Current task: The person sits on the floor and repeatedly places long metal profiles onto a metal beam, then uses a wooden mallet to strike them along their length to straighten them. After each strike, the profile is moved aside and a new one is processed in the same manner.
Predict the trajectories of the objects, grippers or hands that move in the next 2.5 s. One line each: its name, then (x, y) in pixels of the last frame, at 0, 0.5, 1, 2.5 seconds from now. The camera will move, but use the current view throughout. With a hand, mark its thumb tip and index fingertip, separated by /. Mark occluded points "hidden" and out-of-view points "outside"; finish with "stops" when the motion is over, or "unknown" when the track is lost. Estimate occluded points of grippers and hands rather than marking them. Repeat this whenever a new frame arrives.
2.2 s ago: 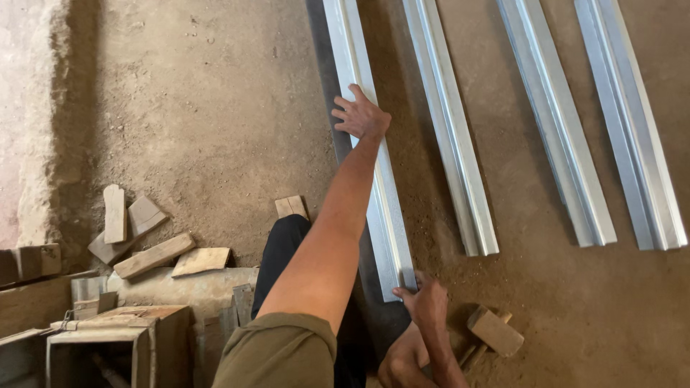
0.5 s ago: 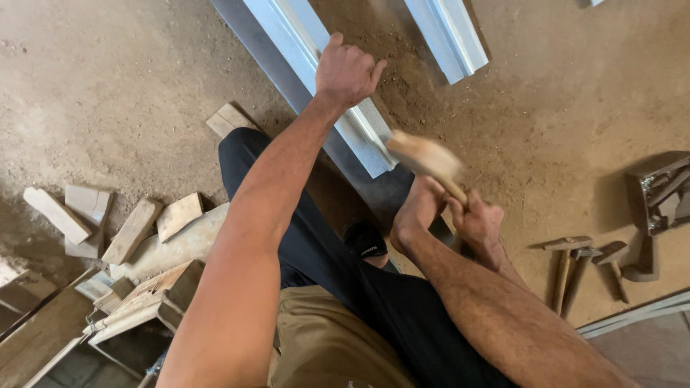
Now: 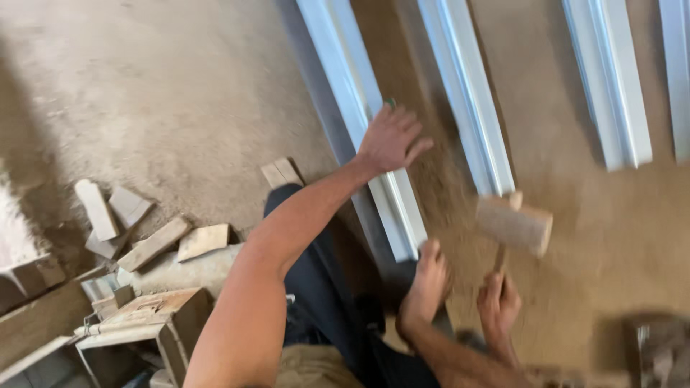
long silver metal profile: (364, 108) (346, 50) (345, 41) (351, 45)
wooden mallet: (513, 228) outside outside outside
left hand: (422, 127)/(401, 116) outside outside outside
right hand: (495, 273)/(486, 280) (449, 27)/(434, 54) outside (443, 35)/(436, 74)

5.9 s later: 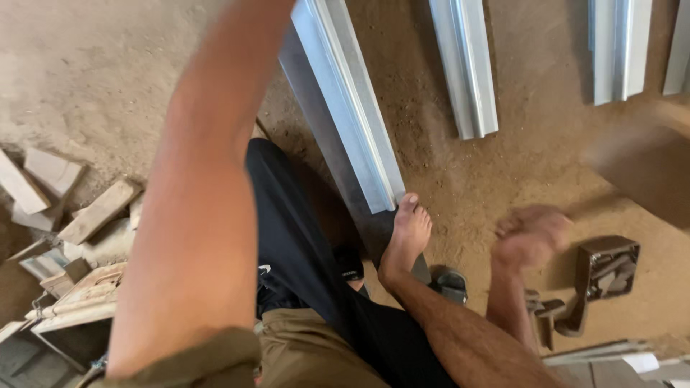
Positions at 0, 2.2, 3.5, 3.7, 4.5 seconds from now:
long silver metal profile: (332, 59) outside (321, 6) (326, 18) (336, 62)
wooden mallet: (645, 172) (498, 212) (498, 212) (498, 212) (502, 226)
right hand: (415, 203)/(416, 206) (377, 116)/(443, 65) (382, 179)/(398, 168) (403, 185)/(407, 180) (473, 250)/(460, 253)

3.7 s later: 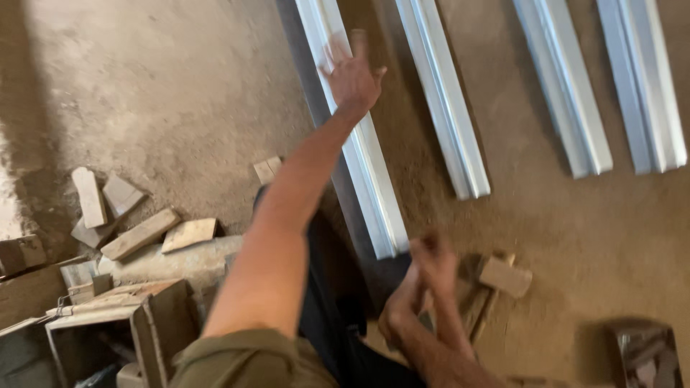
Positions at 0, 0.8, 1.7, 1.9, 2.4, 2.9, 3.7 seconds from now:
long silver metal profile: (351, 108) (357, 140) (354, 117) (353, 107) (341, 63) (340, 70) (342, 70)
wooden mallet: (503, 279) (504, 285) (504, 235) (475, 172) outside outside outside
left hand: (380, 79)/(352, 49) (416, 183)/(385, 190) (414, 164)/(395, 158) (330, 11)/(291, 5) outside/(275, 18) outside/(282, 28) outside/(280, 22)
right hand: (407, 241)/(412, 239) (478, 312)/(466, 318) (483, 273)/(474, 288) (469, 213)/(459, 223) outside outside (432, 41)/(419, 62)

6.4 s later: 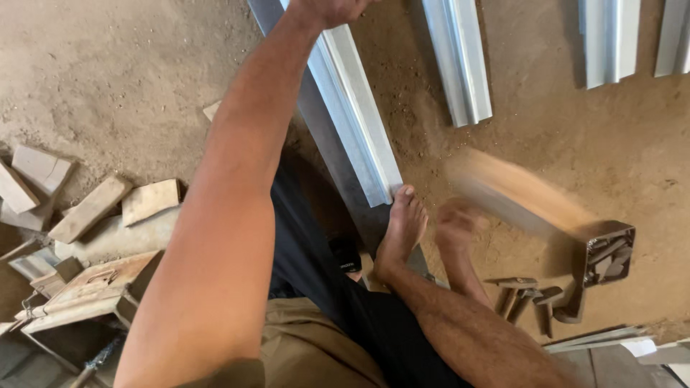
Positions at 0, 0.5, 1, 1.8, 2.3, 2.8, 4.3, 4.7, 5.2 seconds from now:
wooden mallet: (515, 198) (537, 168) (470, 191) stops
right hand: (480, 215)/(460, 201) (423, 193)/(418, 201) (454, 216)/(469, 209) (463, 84)/(480, 64) (446, 85)/(486, 53) (610, 52)/(619, 65) (614, 55)/(608, 58) (619, 56)/(619, 54) (498, 153)/(514, 147)

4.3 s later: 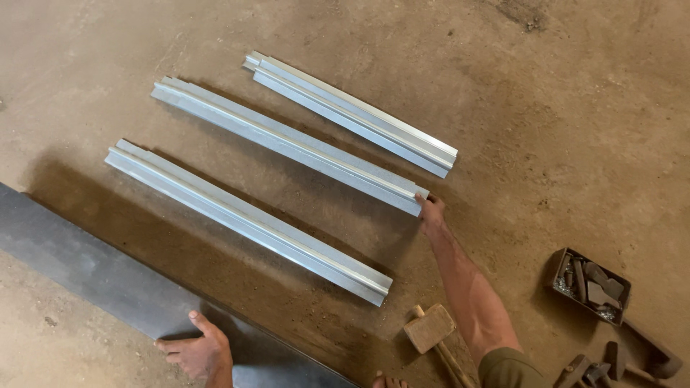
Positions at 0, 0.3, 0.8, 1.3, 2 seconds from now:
left hand: (194, 311)/(154, 346) (194, 310)/(154, 345) (189, 308)/(142, 346) (241, 310)/(185, 313) outside
right hand: (415, 190)/(417, 191) (414, 191)/(418, 187) (415, 289)/(421, 276) outside outside

